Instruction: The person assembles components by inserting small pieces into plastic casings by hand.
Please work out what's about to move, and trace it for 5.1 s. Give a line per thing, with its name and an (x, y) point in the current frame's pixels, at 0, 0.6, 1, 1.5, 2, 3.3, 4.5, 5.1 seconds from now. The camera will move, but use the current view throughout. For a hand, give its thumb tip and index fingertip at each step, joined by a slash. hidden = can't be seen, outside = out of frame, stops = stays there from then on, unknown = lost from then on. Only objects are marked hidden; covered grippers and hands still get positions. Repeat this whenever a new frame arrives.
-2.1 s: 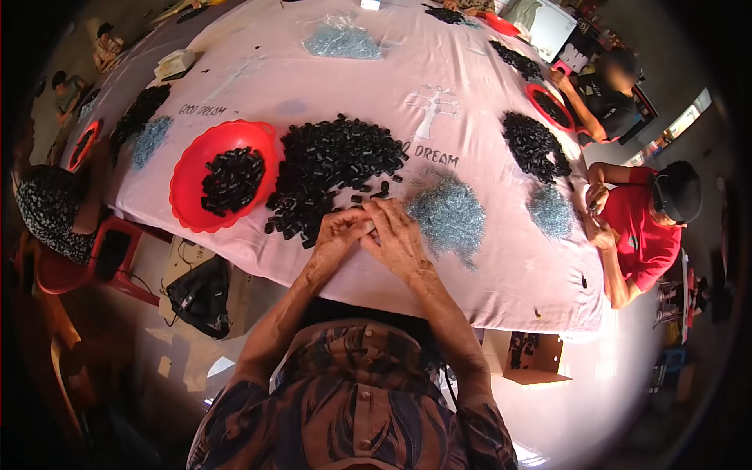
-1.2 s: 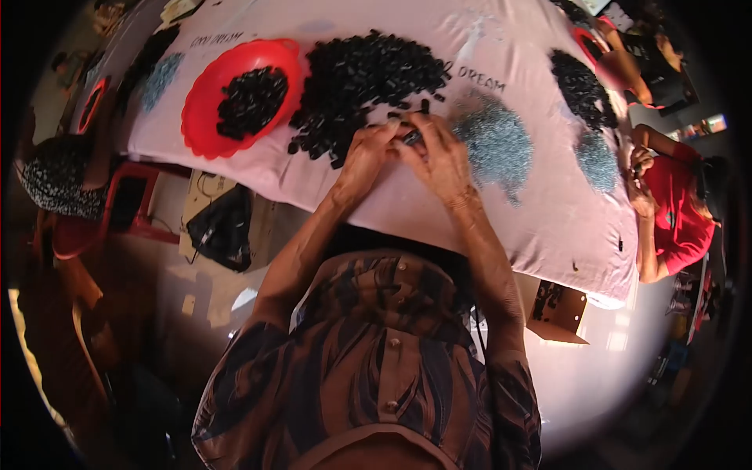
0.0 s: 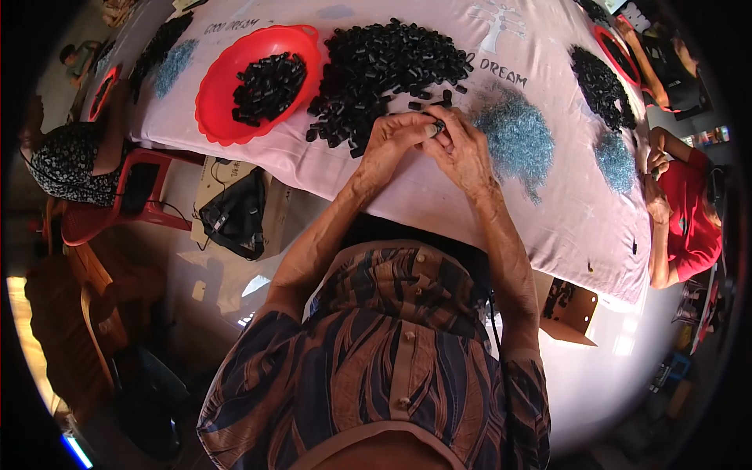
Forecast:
left hand: (427, 125)/(440, 130) (423, 123)/(436, 126) (417, 113)/(425, 114) (419, 117)/(422, 117) (421, 119)/(423, 119) (421, 122)/(428, 123) (424, 128)/(427, 132) (424, 126)/(429, 131)
right hand: (427, 137)/(433, 106) (424, 137)/(430, 108) (428, 135)/(434, 105) (438, 131)/(433, 111) (444, 123)/(442, 111) (423, 138)/(432, 109) stops

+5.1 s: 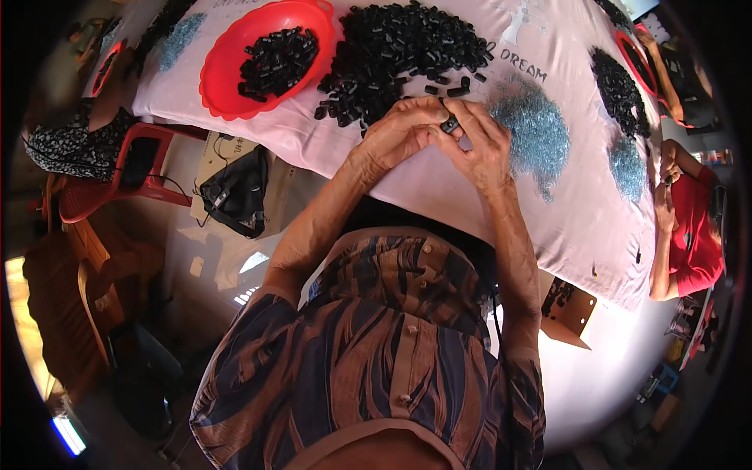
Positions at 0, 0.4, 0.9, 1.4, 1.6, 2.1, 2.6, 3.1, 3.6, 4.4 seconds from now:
black plastic casing: (449, 125) (451, 120) (360, 61) (275, 49) hidden hidden hidden hidden hidden hidden
black plastic casing: hidden hidden hidden hidden (384, 132) (384, 132) (384, 132) (399, 135) (416, 135) (442, 139)
left hand: (442, 111)/(446, 117) (441, 115)/(446, 109) (348, 64)/(352, 53) (272, 50)/(270, 42) (338, 98)/(341, 92) (376, 142)/(383, 121) (377, 148)/(383, 130) (391, 148)/(391, 135) (411, 141)/(414, 131) (443, 146)/(449, 139)
right hand: (436, 126)/(449, 100) (432, 130)/(449, 93) (443, 124)/(455, 94) (458, 112)/(461, 94) (478, 106)/(474, 91) (479, 105)/(479, 91) (481, 105)/(480, 92) (480, 104)/(477, 92) (478, 107)/(474, 94) (501, 135)/(497, 123)

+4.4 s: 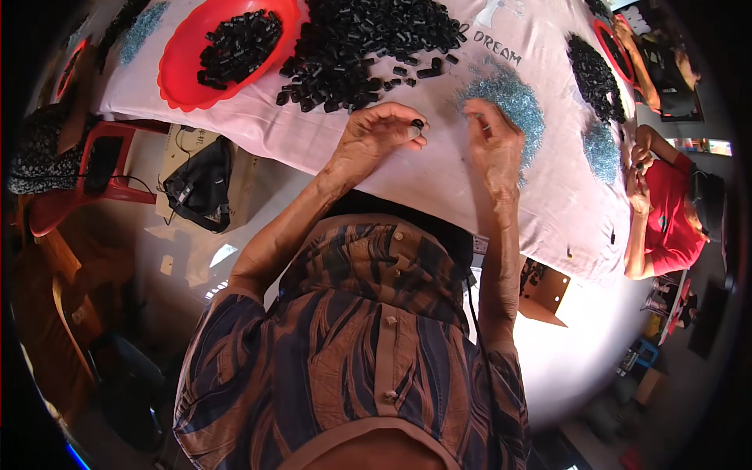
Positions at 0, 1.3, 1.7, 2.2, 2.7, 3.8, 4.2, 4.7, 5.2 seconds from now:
black plastic casing: (417, 125) (400, 120) (397, 119) (390, 118) (389, 115) (452, 104) (449, 100) (446, 100) (441, 97)
left hand: (414, 130)/(420, 122) (403, 122)/(410, 112) (401, 121)/(408, 112) (399, 120)/(410, 112) (403, 118)/(410, 110) (423, 111)/(434, 100) (426, 106)/(431, 95) (425, 108)/(429, 94) (422, 105)/(424, 91)
right hand: (474, 118)/(471, 106) (464, 143)/(454, 119) (475, 136)/(469, 120) (463, 131)/(452, 107) (448, 114)/(446, 107) (446, 110)/(444, 101) stops

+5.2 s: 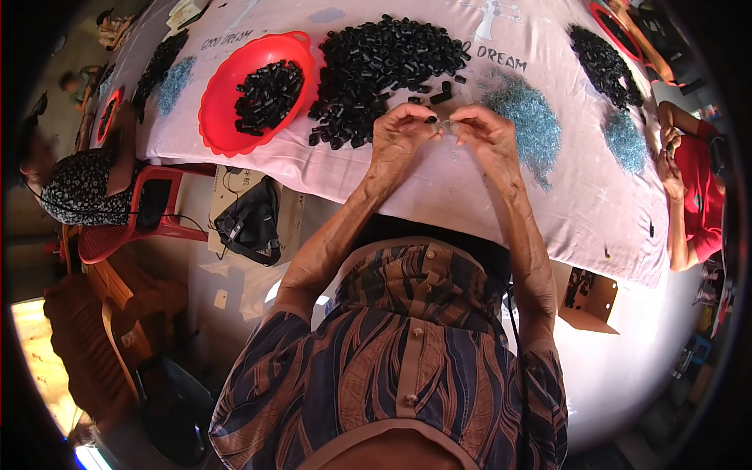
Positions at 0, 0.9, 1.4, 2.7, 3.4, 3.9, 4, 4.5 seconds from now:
black plastic casing: (431, 120) (429, 123) (431, 124) (443, 124) (378, 99) (450, 146) (451, 155) (441, 147)
left hand: (435, 129)/(433, 115) (434, 131)/(432, 118) (434, 133)/(435, 122) (440, 129)/(440, 120) (375, 104)/(375, 93) (442, 146)/(449, 137) (447, 158)/(456, 149) (431, 154)/(438, 141)
right hand: (455, 128)/(452, 119) (453, 121)/(449, 122) (461, 121)/(462, 111) (456, 126)/(451, 118) (482, 109)/(475, 101) (475, 112)/(470, 104) (471, 114)/(464, 106) (436, 114)/(432, 108)

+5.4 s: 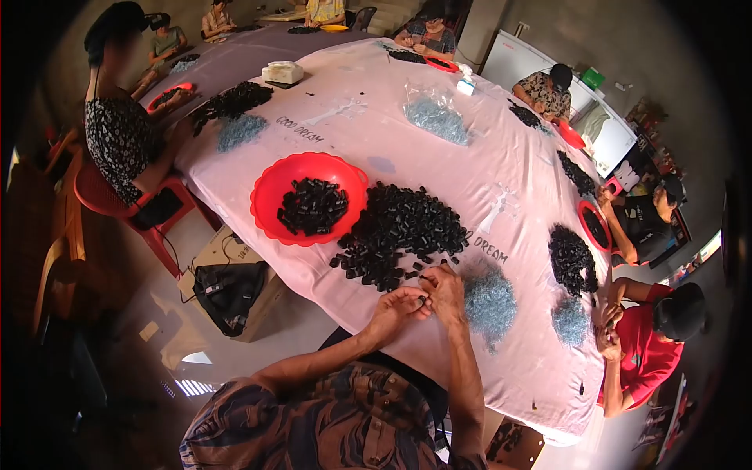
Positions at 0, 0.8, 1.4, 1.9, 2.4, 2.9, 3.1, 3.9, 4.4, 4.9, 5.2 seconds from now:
black plastic casing: (422, 300) (422, 300) (423, 300) (424, 301) (425, 303) (428, 284) (427, 284) (424, 273) (425, 275) stops
right hand: (425, 281)/(428, 276) (430, 291)/(433, 282) (436, 277)/(438, 269) (440, 272)/(439, 264) (442, 270)/(440, 261) (445, 270)/(443, 263) (444, 270)/(442, 264) (449, 270)/(449, 260) (444, 274)/(443, 266) (441, 277)/(440, 270) (438, 279)/(438, 272)

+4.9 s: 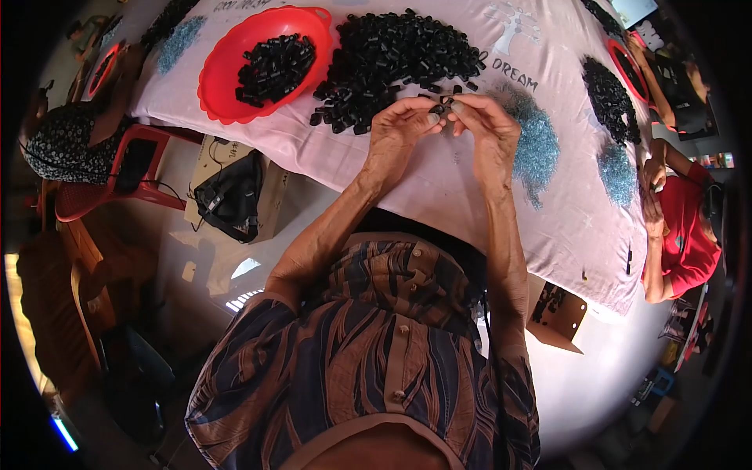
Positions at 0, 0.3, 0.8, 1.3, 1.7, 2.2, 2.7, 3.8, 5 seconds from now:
right hand: (457, 108)/(453, 98) (453, 110)/(451, 101) (451, 113)/(448, 100) (450, 117)/(445, 102) (451, 115)/(447, 103) (453, 116)/(448, 103) (453, 115)/(448, 103) (444, 116)/(441, 107) (440, 118)/(433, 106)

